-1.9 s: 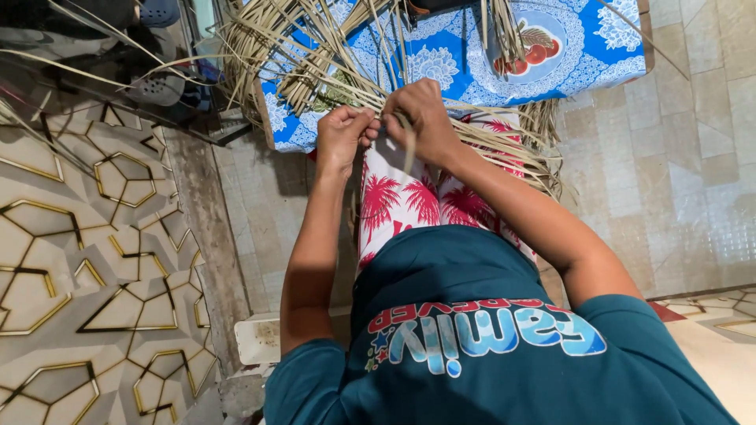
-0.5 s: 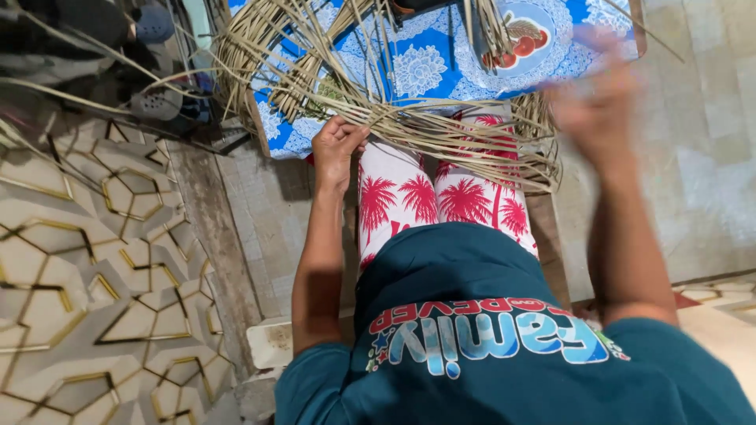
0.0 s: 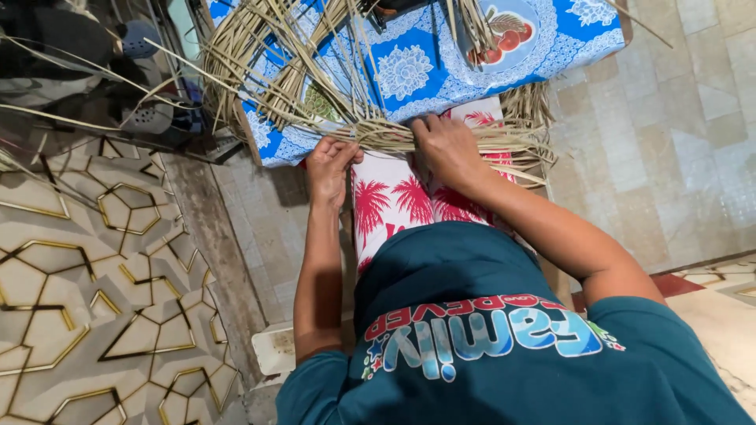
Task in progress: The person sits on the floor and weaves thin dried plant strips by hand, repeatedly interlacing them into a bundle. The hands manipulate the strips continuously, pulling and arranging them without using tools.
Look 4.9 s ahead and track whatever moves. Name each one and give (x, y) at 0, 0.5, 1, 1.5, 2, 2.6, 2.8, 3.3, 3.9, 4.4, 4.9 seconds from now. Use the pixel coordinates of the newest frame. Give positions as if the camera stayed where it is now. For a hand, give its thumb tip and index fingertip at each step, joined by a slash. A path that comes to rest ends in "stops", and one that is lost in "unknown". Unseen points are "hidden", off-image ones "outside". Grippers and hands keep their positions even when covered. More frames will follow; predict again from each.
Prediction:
partly woven bundle of dried strips: (378, 135) (375, 125) (374, 122) (379, 120) (396, 151) (437, 116) (454, 97) (425, 114) (385, 115) (366, 121) (359, 124)
left hand: (356, 145)/(348, 137) (355, 156)/(313, 143) (412, 144)/(340, 88) (429, 148)/(357, 83) (405, 183)/(401, 101) (398, 115)/(407, 99) (355, 79)/(363, 80) unknown
right hand: (420, 141)/(421, 133) (431, 132)/(425, 127) (460, 132)/(437, 117) (443, 134)/(435, 124) (457, 135)/(432, 134) (508, 81)/(482, 81) (564, 78)/(545, 68) (526, 158)/(538, 190) (418, 153)/(423, 183) (397, 166)/(407, 195) (401, 177)/(414, 204)

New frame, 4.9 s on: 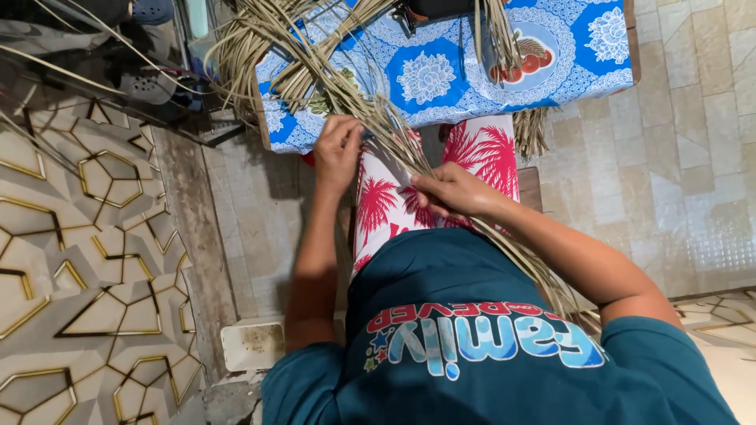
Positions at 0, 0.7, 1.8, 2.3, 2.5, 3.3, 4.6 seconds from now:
partly woven bundle of dried strips: (378, 122) (351, 112) (362, 104) (385, 99) (389, 102) (384, 109) (434, 155)
left hand: (359, 127)/(363, 124) (334, 119)/(339, 118) (338, 108)/(343, 96) (364, 114)/(365, 105) (373, 112)/(373, 105) (366, 117)/(367, 111) outside
right hand: (414, 178)/(424, 206) (488, 216)/(503, 234) (389, 124)/(391, 65) (388, 117)/(389, 112) (389, 121)/(392, 122) (380, 132)/(392, 97) (446, 186)/(455, 182)

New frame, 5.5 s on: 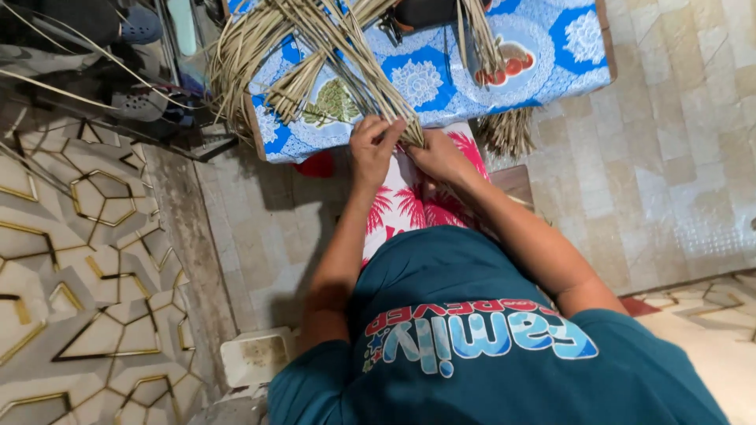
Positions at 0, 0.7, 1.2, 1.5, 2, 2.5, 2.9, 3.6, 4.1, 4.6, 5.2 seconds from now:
partly woven bundle of dried strips: (409, 132) (387, 123) (379, 116) (379, 116) (395, 119) stops
single dried plant strip: hidden hidden hidden hidden hidden (467, 33) (465, 34) (306, 194) (411, 218) (429, 168) (436, 191)
left hand: (404, 124)/(399, 130) (377, 86)/(369, 116) (373, 80)/(354, 111) (367, 85)/(346, 115) (337, 117)/(328, 103) (417, 144)/(421, 134) (477, 66)/(451, 90) (206, 290)/(187, 301) (420, 229)/(415, 232) (434, 162)/(435, 170) (434, 186)/(437, 179)
right hand: (407, 161)/(407, 162) (481, 231)/(473, 201) (558, 321)/(548, 310) (588, 182)/(588, 166) (493, 87)/(498, 80) (474, 55)/(483, 48) (499, 21)/(498, 19) (456, 9)/outside (461, 159)/(450, 146) (428, 178)/(433, 163) (439, 203)/(439, 197)

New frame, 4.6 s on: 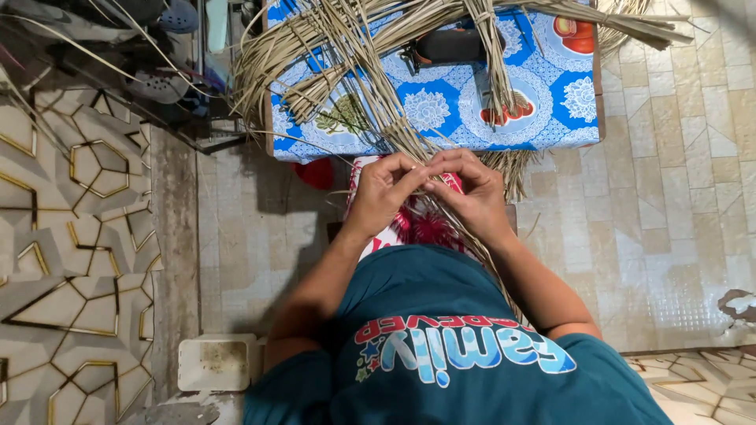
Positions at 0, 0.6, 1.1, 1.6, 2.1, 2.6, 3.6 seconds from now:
single dried plant strip: (423, 175) (426, 199) (429, 202) (426, 197) (436, 196) (421, 201) (423, 212)
left hand: (429, 171)/(428, 178) (425, 197)/(428, 190) (425, 207)/(432, 204) (420, 201)/(427, 197) (435, 207)/(436, 203) (426, 213)/(423, 218) (419, 216)/(421, 218)
right hand: (420, 185)/(427, 172) (427, 211)/(428, 206) (431, 211)/(428, 212) (425, 213)/(428, 211) (439, 205)/(441, 204) (428, 215)/(421, 200) (433, 219)/(430, 219)

